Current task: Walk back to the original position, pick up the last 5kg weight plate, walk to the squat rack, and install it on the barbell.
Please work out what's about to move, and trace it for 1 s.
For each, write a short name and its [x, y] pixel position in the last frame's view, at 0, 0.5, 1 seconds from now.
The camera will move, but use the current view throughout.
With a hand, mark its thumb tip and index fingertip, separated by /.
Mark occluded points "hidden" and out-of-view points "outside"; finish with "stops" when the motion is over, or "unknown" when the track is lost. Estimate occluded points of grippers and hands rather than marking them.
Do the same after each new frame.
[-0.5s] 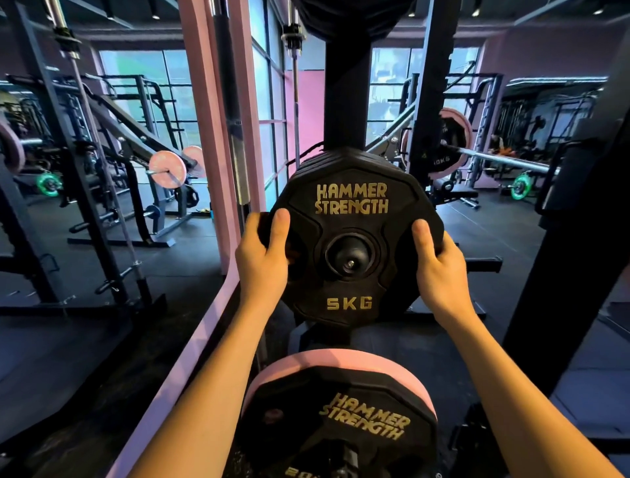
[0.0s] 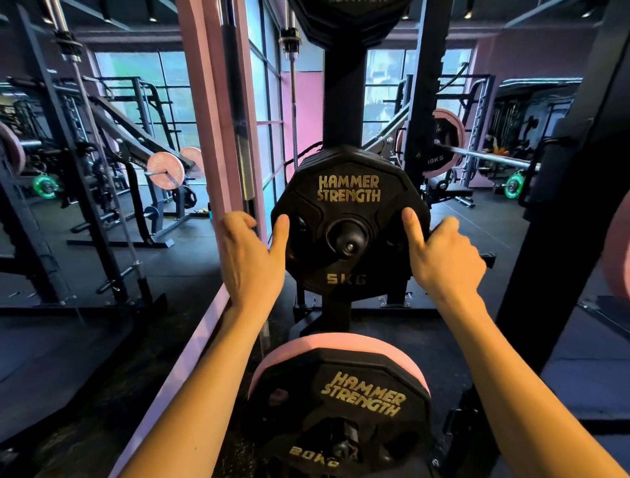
left hand: [287, 219]/[264, 228] [317, 227]/[307, 240] [323, 212]/[310, 235]
right hand: [411, 212]/[434, 245] [377, 225]/[389, 250] [372, 215]/[384, 241]

